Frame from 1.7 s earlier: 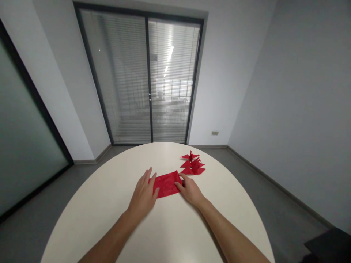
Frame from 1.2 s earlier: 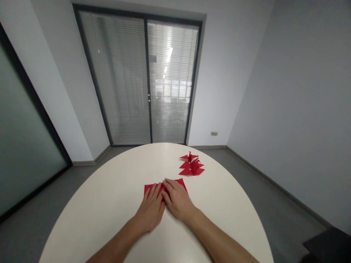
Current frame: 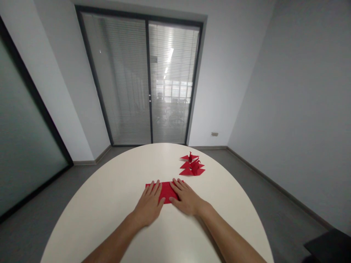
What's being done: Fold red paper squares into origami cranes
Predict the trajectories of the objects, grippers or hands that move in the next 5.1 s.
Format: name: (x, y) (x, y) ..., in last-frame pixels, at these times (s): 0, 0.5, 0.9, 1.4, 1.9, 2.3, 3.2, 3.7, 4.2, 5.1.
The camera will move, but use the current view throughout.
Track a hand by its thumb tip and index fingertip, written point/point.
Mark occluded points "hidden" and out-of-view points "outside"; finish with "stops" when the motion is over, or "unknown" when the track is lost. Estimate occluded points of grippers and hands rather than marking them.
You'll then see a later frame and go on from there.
red origami paper sheet: (166, 192) (165, 192) (164, 190) (164, 189) (164, 190) (164, 189) (162, 184) (166, 183) (164, 184) (165, 186)
left hand: (163, 198)/(161, 185) (157, 192)/(160, 182) (159, 192)/(162, 185) (162, 199)/(167, 193) (163, 202)/(165, 194) (164, 204)/(166, 199) (158, 193)/(160, 195) (158, 190)/(159, 193) (157, 188)/(158, 180) (157, 191)/(160, 179)
right hand: (169, 199)/(171, 183) (169, 205)/(168, 184) (172, 212)/(167, 187) (175, 211)/(169, 193) (175, 216)/(171, 195) (174, 215)/(173, 196) (174, 204)/(172, 191) (174, 194)/(171, 192) (174, 187)/(175, 192) (174, 187)/(173, 188)

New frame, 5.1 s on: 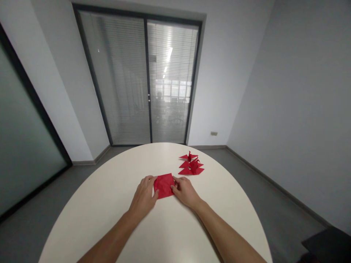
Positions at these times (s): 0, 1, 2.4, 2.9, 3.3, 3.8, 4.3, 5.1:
red origami paper sheet: (164, 186) (165, 189) (166, 192) (167, 191) (167, 191) (167, 191) (167, 191) (166, 193)
left hand: (156, 190)/(159, 179) (160, 195)/(165, 187) (159, 195)/(164, 186) (161, 198)/(165, 187) (161, 199)/(167, 189) (165, 206)/(168, 190) (162, 197)/(166, 193) (157, 189)/(160, 183)
right hand: (173, 186)/(172, 188) (166, 195)/(165, 180) (174, 195)/(167, 182) (176, 192)/(167, 185) (175, 191)/(168, 186) (175, 199)/(169, 195) (174, 192)/(172, 195) (174, 187)/(170, 181)

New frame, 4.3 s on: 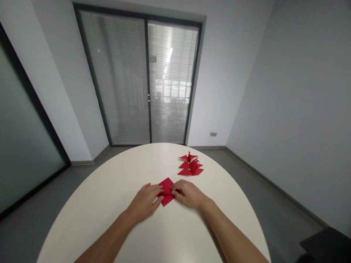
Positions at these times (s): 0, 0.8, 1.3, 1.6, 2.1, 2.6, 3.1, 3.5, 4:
left hand: (162, 197)/(166, 193) (156, 189)/(160, 183) (156, 190)/(161, 187) (155, 190)/(158, 192) (160, 195)/(163, 185) (159, 196)/(160, 184) (165, 199)/(167, 187) (164, 200)/(166, 188) (162, 199)/(167, 189)
right hand: (174, 193)/(172, 195) (174, 187)/(170, 181) (173, 188)/(168, 184) (169, 194)/(163, 189) (168, 199)/(165, 185) (166, 200)/(163, 185) (167, 199)/(166, 182) (177, 189)/(170, 184) (180, 188)/(172, 181)

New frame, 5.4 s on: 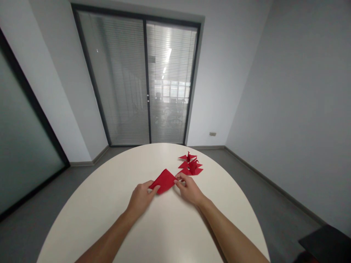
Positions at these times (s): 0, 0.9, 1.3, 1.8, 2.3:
red origami paper sheet: (163, 182) (166, 185) (167, 188) (165, 185) (167, 192)
left hand: (158, 185)/(158, 189) (156, 184)/(160, 184) (155, 188)/(157, 187) (153, 183)/(157, 181) (155, 192)/(160, 194)

